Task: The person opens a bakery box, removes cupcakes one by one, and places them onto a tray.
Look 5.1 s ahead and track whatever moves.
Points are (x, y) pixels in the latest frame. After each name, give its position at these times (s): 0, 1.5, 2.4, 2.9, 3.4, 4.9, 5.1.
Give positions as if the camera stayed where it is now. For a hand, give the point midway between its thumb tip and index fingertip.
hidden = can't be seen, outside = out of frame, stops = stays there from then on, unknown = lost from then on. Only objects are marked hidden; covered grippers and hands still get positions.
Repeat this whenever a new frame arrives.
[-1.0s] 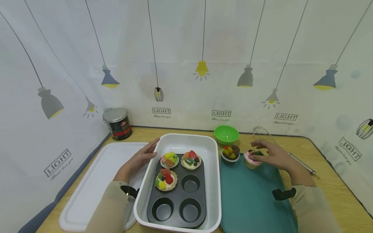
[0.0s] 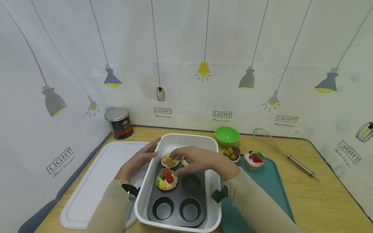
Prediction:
right hand: (174, 163) (165, 177) stops

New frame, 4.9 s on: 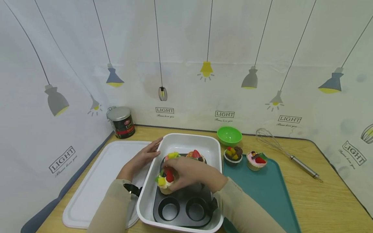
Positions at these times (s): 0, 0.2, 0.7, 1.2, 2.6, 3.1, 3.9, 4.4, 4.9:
cream cupcake with strawberry, pineapple and kiwi: (166, 181) (166, 182) (167, 182) (172, 172) (230, 161) (236, 167) (236, 173) stops
right hand: (167, 175) (166, 176) (166, 175) (171, 168) (227, 156) (233, 162) (232, 167) (233, 168) (232, 163)

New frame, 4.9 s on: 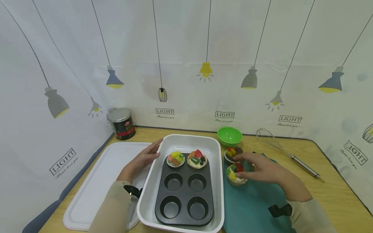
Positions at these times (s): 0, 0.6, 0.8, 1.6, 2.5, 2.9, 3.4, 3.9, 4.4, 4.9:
cream cupcake with strawberry, orange and dark berries: (197, 160) (197, 160) (197, 160) (196, 160) (196, 157) (199, 152) (241, 153) (265, 169) (258, 182) (258, 180)
right hand: (233, 164) (200, 156) (197, 157) (195, 157) (195, 155) (197, 150) (234, 150) (259, 163) (258, 172) (258, 170)

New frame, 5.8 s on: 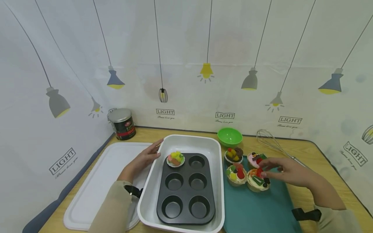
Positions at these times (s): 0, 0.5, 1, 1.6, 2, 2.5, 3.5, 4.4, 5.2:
white cupcake with yellow and pink fruit: (175, 159) (175, 159) (175, 159) (175, 159) (175, 159) (174, 159) (175, 158) (177, 152) (190, 151)
right hand: (258, 167) (246, 160) (201, 152) (174, 149) (172, 157) (174, 159) (175, 158) (175, 151) (188, 151)

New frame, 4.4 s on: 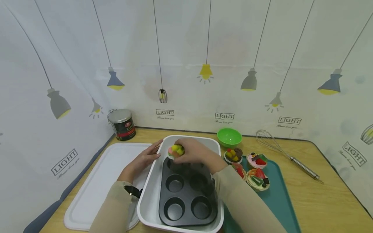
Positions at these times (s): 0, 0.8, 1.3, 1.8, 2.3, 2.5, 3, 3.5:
white cupcake with yellow and pink fruit: (177, 152) (190, 151) (210, 157) (228, 170) (237, 184) (237, 190) (237, 195) (238, 197)
right hand: (175, 152) (187, 152) (205, 157) (223, 168) (231, 182) (233, 188) (233, 194) (233, 194)

